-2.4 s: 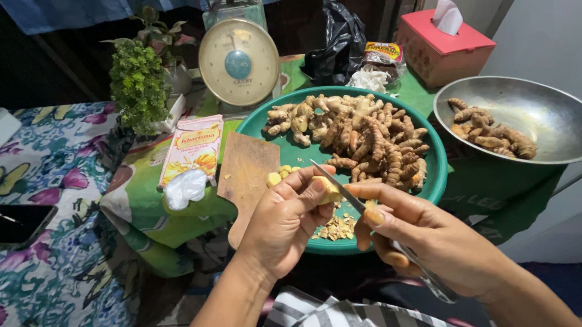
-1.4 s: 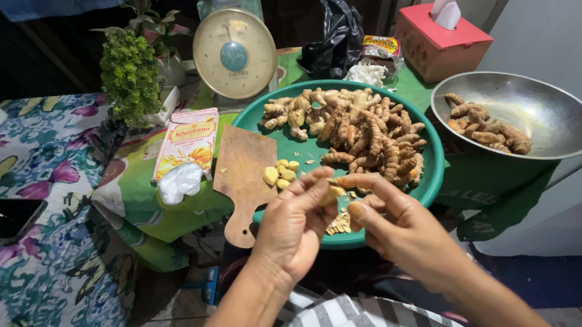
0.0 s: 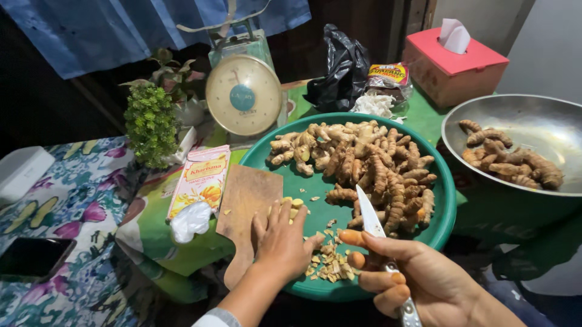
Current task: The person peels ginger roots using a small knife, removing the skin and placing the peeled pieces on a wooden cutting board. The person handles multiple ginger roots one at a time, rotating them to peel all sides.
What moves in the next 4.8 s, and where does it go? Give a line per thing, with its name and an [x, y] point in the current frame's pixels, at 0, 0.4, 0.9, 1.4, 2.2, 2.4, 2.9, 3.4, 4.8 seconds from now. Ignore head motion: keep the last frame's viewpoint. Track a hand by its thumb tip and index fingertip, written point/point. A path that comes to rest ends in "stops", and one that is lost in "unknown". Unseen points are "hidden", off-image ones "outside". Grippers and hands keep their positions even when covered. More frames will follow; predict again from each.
small steel knife: [380, 243] [388, 241] [401, 219] [373, 248] [372, 273] [353, 263] [395, 243] [428, 255] [456, 249]
left hand: [319, 239]/[302, 208] [326, 208]/[313, 178] [311, 200]/[302, 195] [317, 215]/[310, 208] [313, 234]/[304, 215] [316, 233]/[307, 218] [292, 215]/[285, 202] [352, 274]/[345, 242] [296, 231]/[293, 225]
right hand: [372, 235]/[347, 238] [376, 244]/[353, 249] [389, 215]/[367, 220] [359, 239]/[342, 248] [362, 256]/[347, 264] [347, 241]/[326, 251] [388, 230]/[373, 230] [418, 239]/[400, 232] [447, 226]/[427, 221]

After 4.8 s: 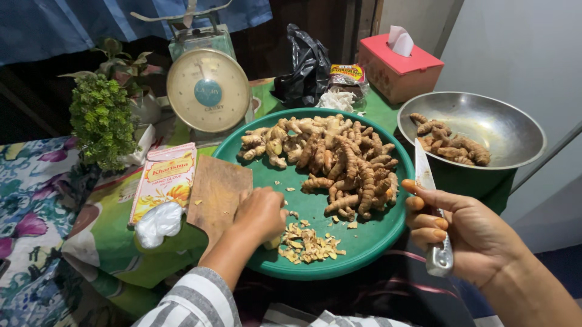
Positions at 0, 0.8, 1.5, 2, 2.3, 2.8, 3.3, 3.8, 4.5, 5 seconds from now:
small steel knife: [429, 204] [423, 197] [381, 206] [350, 223] [349, 234] [350, 232] [352, 230] [350, 227] [369, 207] [352, 211]
knobby unpeeled ginger root: [275, 150] [283, 140] [273, 173] [289, 193] [294, 191] [299, 193] [303, 193] [299, 185] [295, 180] hidden
left hand: [285, 213]/[281, 208] [287, 149]/[266, 131] [281, 169]/[277, 169] [301, 194]/[290, 186] [315, 200]/[304, 188] [322, 204]/[311, 189] [329, 206]/[319, 190] [323, 196]/[313, 186] [314, 196]/[303, 183] [330, 192]/[330, 195]
right hand: [421, 186]/[404, 185] [409, 190]/[412, 217] [378, 189]/[359, 211] [340, 201]/[331, 200] [335, 210]/[334, 191] [333, 209]/[329, 198] [334, 205]/[336, 209] [336, 202]/[331, 202] [364, 177]/[355, 191] [350, 179]/[333, 206]

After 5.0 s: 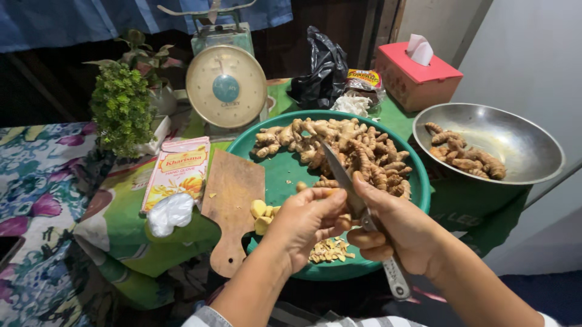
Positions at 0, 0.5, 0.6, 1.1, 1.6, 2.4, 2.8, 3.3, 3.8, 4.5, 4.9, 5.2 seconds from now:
small steel knife: [362, 213] [365, 211] [361, 223] [301, 184] [317, 197] [346, 233] [339, 233] [342, 233] [342, 230] [347, 221] [316, 206] [316, 206]
small ginger knob: [345, 209] [314, 198] [311, 198] [308, 194] [312, 193] [313, 191] [307, 201] [307, 208] [311, 211] [304, 193] stops
left hand: [340, 194]/[338, 196] [304, 192]/[308, 187] [300, 195]/[303, 190] [300, 197]/[296, 191] [302, 198]/[299, 192] [303, 189]/[299, 183] [297, 194]/[295, 191] [297, 197]/[297, 193] [303, 202]/[300, 199] [301, 196]/[298, 189] [294, 196]/[290, 189] [297, 197]/[292, 190]
right hand: [361, 181]/[343, 207] [354, 182]/[338, 179] [349, 196]/[338, 185] [333, 216]/[320, 190] [330, 210]/[316, 197] [332, 206]/[317, 189] [322, 206]/[308, 196] [325, 209]/[311, 202] [326, 200]/[320, 203] [337, 193]/[333, 203] [322, 214]/[309, 191] [321, 217]/[310, 196]

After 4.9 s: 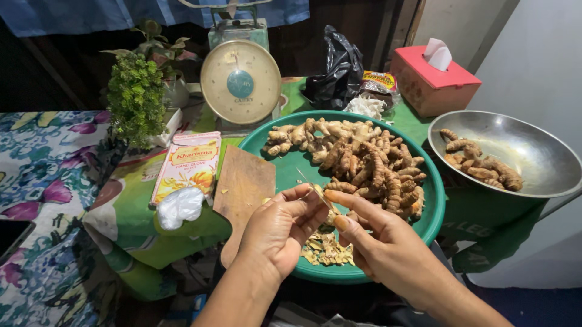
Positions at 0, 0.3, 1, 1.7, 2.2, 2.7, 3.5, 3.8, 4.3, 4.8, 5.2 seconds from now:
small steel knife: [333, 210] [333, 210] [330, 202] [349, 235] [355, 230] [355, 239] [323, 206] [343, 234] [351, 229] [327, 201] [322, 194]
small ginger knob: [316, 193] [318, 194] [318, 190] [317, 194] [324, 202] [317, 196] [316, 196] [317, 196] [325, 201] [317, 191] [315, 192]
left hand: [309, 198]/[306, 190] [313, 200]/[307, 192] [313, 198]/[306, 190] [308, 196]/[303, 190] [318, 201]/[316, 195] [310, 200]/[308, 191] [310, 201]/[310, 193] [312, 203]/[312, 195] [316, 202]/[317, 194] [313, 201]/[314, 186] [314, 200]/[314, 187]
right hand: [339, 219]/[325, 194] [338, 222]/[327, 200] [334, 211]/[325, 202] [337, 210]/[324, 197] [344, 202]/[326, 197] [348, 212]/[340, 221] [329, 212]/[321, 207] [327, 208]/[317, 208] [342, 206]/[325, 199] [336, 211]/[323, 194] [337, 212]/[322, 194]

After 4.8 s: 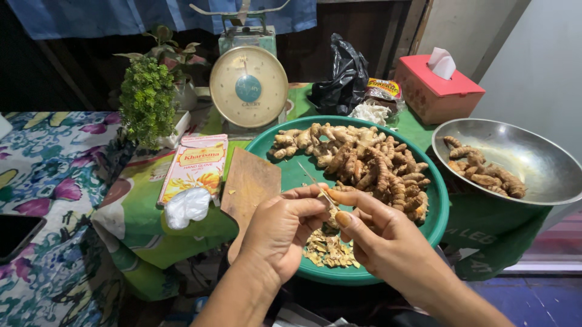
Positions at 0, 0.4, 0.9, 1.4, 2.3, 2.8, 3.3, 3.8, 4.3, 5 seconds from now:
small steel knife: [334, 203] [329, 197] [362, 238] [365, 235] [335, 211] [332, 208] [334, 210] [360, 230] [350, 237] [355, 244]
small ginger knob: [323, 194] [322, 195] [331, 206] [327, 207] [320, 197] [319, 194] [318, 193] [325, 201] [317, 195] [316, 196]
right hand: [343, 214]/[330, 197] [344, 215]/[329, 198] [349, 209]/[335, 204] [358, 200]/[344, 203] [346, 224]/[332, 201] [335, 218]/[327, 208] [334, 213]/[323, 194] [355, 200]/[341, 204] [345, 226]/[330, 201] [343, 221]/[331, 201]

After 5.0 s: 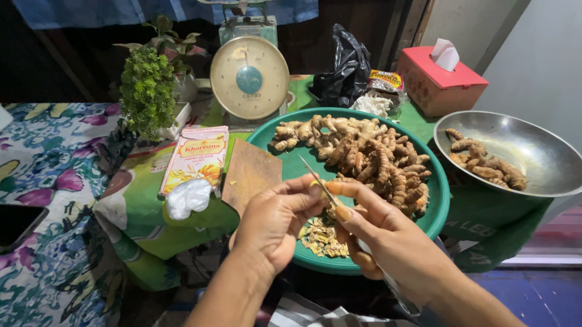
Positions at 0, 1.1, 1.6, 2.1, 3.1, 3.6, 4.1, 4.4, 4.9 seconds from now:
small steel knife: [355, 234] [350, 233] [359, 229] [326, 203] [362, 226] [361, 219] [333, 203] [349, 223] [372, 221]
small ginger knob: [316, 186] [325, 189] [322, 195] [317, 189] [328, 198] [317, 187] [315, 184] [322, 192] [321, 191]
left hand: [313, 189]/[314, 179] [317, 191]/[318, 184] [313, 200]/[313, 188] [311, 200]/[310, 191] [322, 203]/[323, 192] [308, 191]/[305, 179] [308, 190]/[310, 180] [317, 197]/[318, 186] [314, 197]/[313, 181]
right hand: [343, 210]/[331, 191] [334, 201]/[323, 193] [349, 196]/[333, 199] [333, 213]/[316, 194] [357, 194]/[341, 201] [352, 190]/[346, 197] [339, 211]/[324, 188] [340, 203]/[331, 201] [367, 186]/[352, 202]

